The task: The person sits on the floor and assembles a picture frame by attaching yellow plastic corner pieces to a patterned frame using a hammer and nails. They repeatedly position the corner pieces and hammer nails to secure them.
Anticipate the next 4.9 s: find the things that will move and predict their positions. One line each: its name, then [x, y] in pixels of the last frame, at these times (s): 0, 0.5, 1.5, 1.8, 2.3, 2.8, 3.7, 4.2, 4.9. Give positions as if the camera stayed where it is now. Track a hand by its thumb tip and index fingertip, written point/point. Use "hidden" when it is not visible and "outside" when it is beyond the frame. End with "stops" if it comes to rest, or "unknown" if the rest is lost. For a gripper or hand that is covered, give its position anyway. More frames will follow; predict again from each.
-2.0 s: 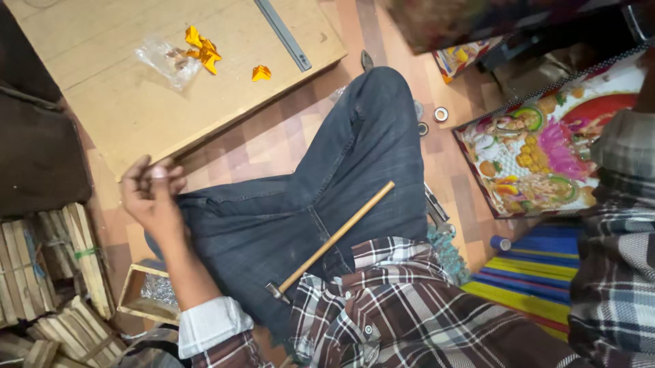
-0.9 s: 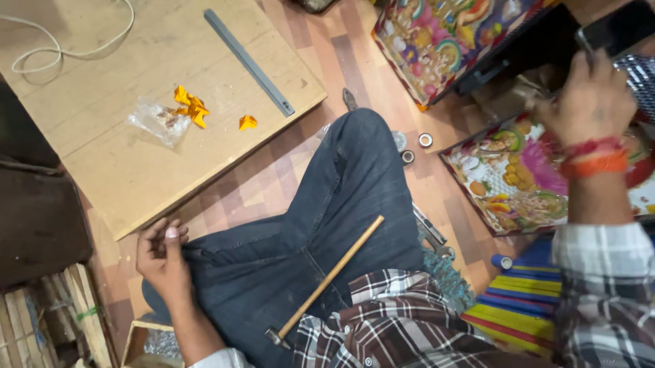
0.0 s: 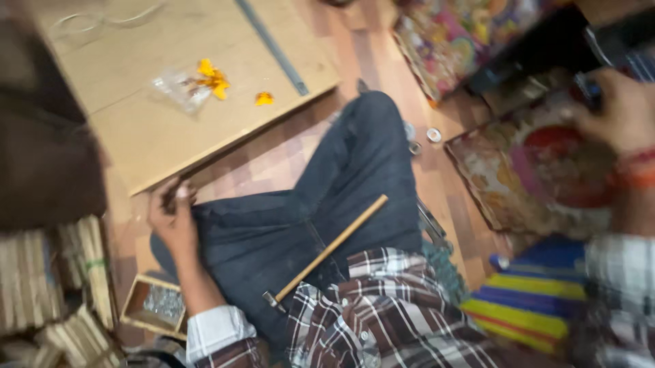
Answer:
picture frame with dotted border: [537, 164] [265, 114] [146, 175] [122, 178] [112, 195] [111, 192] [118, 183] [116, 184] [121, 193]
yellow plastic corner piece: [264, 98] [262, 95] [258, 90] [221, 107] [209, 123] [214, 126] [230, 124] [231, 127] [235, 140]
left hand: [181, 188]/[175, 181] [200, 159]/[132, 147] [174, 162]/[151, 148] [218, 125]/[192, 103] [208, 133]/[195, 116] [206, 141]/[203, 119] [126, 268]/[121, 267] [162, 278]/[158, 279] [198, 157]/[191, 151]
right hand: [558, 112]/[583, 89] [366, 154]/[358, 126] [247, 76]/[243, 68] [227, 103]/[229, 91] [211, 121]/[205, 115] [215, 127]/[214, 120] [237, 125]/[236, 120] [238, 128]/[238, 123] [240, 140]/[240, 137]

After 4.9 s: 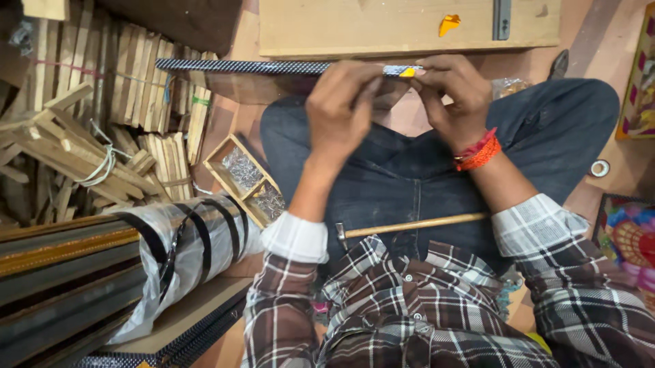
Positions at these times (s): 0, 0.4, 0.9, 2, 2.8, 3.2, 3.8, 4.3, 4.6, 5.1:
picture frame with dotted border: [281, 80] [294, 75] [307, 68] [295, 73] [296, 75] [296, 75] [290, 78] [286, 77] [427, 51] [447, 57]
hammer with wooden handle: [409, 226] [409, 226] [480, 132] [488, 91] [468, 90] [483, 97] [483, 96] [503, 110] [558, 26] outside
yellow plastic corner piece: [407, 73] [420, 70] [426, 58] [422, 61] [416, 62] [416, 65] [418, 66] [420, 55] [302, 2] [317, 30]
left hand: [372, 79]/[371, 68] [402, 76]/[408, 62] [416, 62]/[415, 53] [414, 64]/[411, 53] [415, 72]/[412, 26] [413, 74]/[412, 27] [426, 77]/[414, 51] [434, 64]/[415, 41] [336, 12]/[322, 2] [317, 44]/[315, 36]
right hand: [416, 79]/[422, 75] [423, 143]/[426, 115] [495, 183]/[497, 153] [508, 153]/[508, 122] [516, 163]/[503, 129] [513, 162]/[505, 126] [505, 163]/[506, 131] [500, 174]/[514, 134] [501, 124]/[511, 96] [342, 45]/[361, 23]

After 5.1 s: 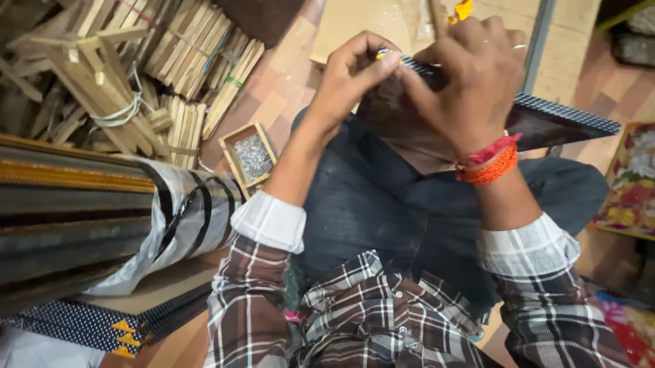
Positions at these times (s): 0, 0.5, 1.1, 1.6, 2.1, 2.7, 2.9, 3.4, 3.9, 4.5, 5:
picture frame with dotted border: [491, 112] [480, 105] [470, 113] [481, 125] [473, 127] [468, 127] [463, 122] [467, 119] [468, 124] [394, 88] [382, 73]
hammer with wooden handle: [440, 20] [437, 16] [425, 27] [443, 52] [441, 111] [450, 107] [507, 90] [438, 111] [435, 102] [409, 229] [420, 245]
yellow plastic corner piece: [382, 55] [388, 49] [381, 65] [386, 78] [376, 79] [378, 78] [379, 74] [376, 69] [377, 75] [292, 25] [279, 12]
left hand: [379, 67]/[377, 60] [263, 157]/[264, 151] [305, 91]/[302, 82] [381, 75]/[381, 70] [380, 78]/[379, 70] [393, 88]/[387, 67] [391, 90]/[383, 66] [391, 83]/[381, 61] [387, 87]/[378, 64] [307, 35]/[297, 18] [318, 31]/[323, 14]
right hand: [409, 74]/[433, 62] [406, 65]/[432, 62] [401, 79]/[425, 75] [448, 109]/[466, 59] [506, 188]/[499, 155] [527, 194]/[520, 155] [537, 187]/[534, 147] [520, 196]/[510, 155] [505, 184]/[495, 141] [452, 255]/[446, 235] [466, 98]/[476, 87]

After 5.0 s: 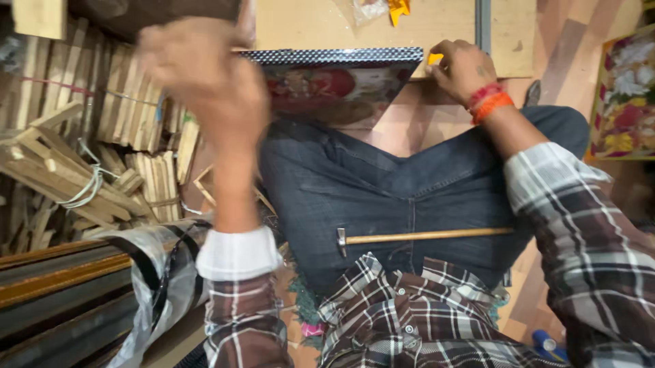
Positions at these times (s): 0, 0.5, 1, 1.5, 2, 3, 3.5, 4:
picture frame with dotted border: [322, 82] [275, 79] [276, 90] [269, 93] [271, 93] [272, 92] [301, 81] [298, 81]
yellow plastic corner piece: [196, 53] [170, 46] [165, 62] [162, 69] [165, 67] [165, 64] [172, 41] [174, 41]
yellow plastic corner piece: [435, 58] [429, 61] [416, 68] [397, 68] [400, 74] [401, 79] [407, 68] [407, 69]
left hand: [243, 60]/[241, 41] [413, 84]/[413, 57] [398, 78]/[407, 45] [387, 77]/[389, 53] [381, 82]/[393, 56] [370, 84]/[395, 53] [260, 116]/[246, 102] [245, 185]/[243, 176]
right hand: [428, 69]/[435, 54] [433, 49]/[439, 45] [443, 64]/[439, 46] [405, 70]/[417, 59] [403, 77]/[418, 66] [415, 81]/[424, 74] [417, 72]/[426, 66] [424, 75]/[432, 75]

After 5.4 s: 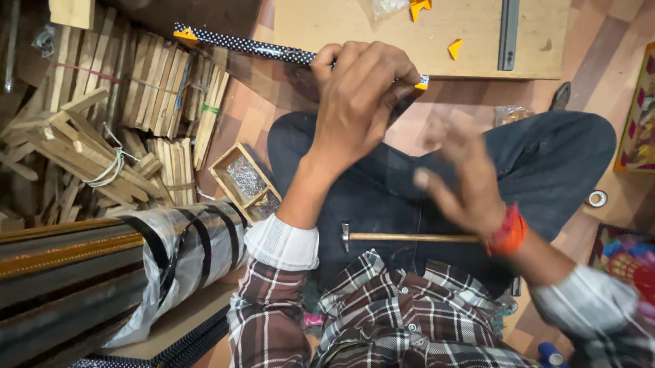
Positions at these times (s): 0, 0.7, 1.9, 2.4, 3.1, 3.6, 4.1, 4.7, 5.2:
picture frame with dotted border: [292, 70] [302, 76] [306, 81] [304, 76] [300, 82] [288, 83] [419, 119] [411, 108] [410, 111]
hammer with wooden handle: [414, 237] [517, 120] [600, 100] [511, 101] [495, 110] [533, 136] [355, 61] [306, 49] [308, 49]
yellow plastic corner piece: [184, 34] [197, 41] hidden [198, 41] [186, 52] [178, 60] hidden hidden hidden
yellow plastic corner piece: [422, 85] [426, 95] [420, 88] [420, 90] [418, 95] [408, 91] [302, 86] [294, 86] [295, 87]
left hand: [408, 85]/[411, 75] [417, 94]/[414, 86] [419, 94]/[413, 40] [417, 96]/[413, 44] [420, 103]/[413, 61] [424, 104]/[403, 79] [306, 85]/[303, 80] [242, 171]/[239, 166] [252, 173]/[249, 173]
right hand: [419, 181]/[426, 144] [570, 193]/[561, 163] [581, 182]/[575, 138] [569, 176]/[543, 138] [559, 188]/[543, 152] [532, 207]/[551, 169] [350, 123]/[359, 99] [309, 94]/[323, 87] [310, 93]/[325, 86]

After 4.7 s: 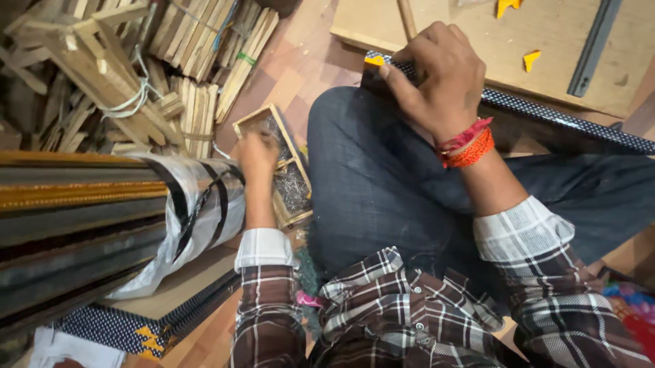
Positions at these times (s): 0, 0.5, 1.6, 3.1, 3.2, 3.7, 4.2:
picture frame with dotted border: [501, 114] [498, 117] [500, 115] [497, 117] [498, 118] [492, 117] [487, 117]
hammer with wooden handle: [407, 20] [409, 21] [426, 60] [476, 100] [427, 93] [496, 86] [450, 78]
left hand: [270, 135]/[268, 129] [277, 139]/[275, 139] [379, 61]/[379, 54] [377, 64]/[373, 45] [377, 64]/[368, 37] [390, 78]/[385, 59] [386, 77]/[380, 52]
right hand: [389, 72]/[407, 68] [389, 71]/[408, 67] [465, 131]/[462, 91] [489, 160]/[481, 135] [479, 170]/[463, 135] [505, 163]/[504, 135] [494, 149]/[481, 119]

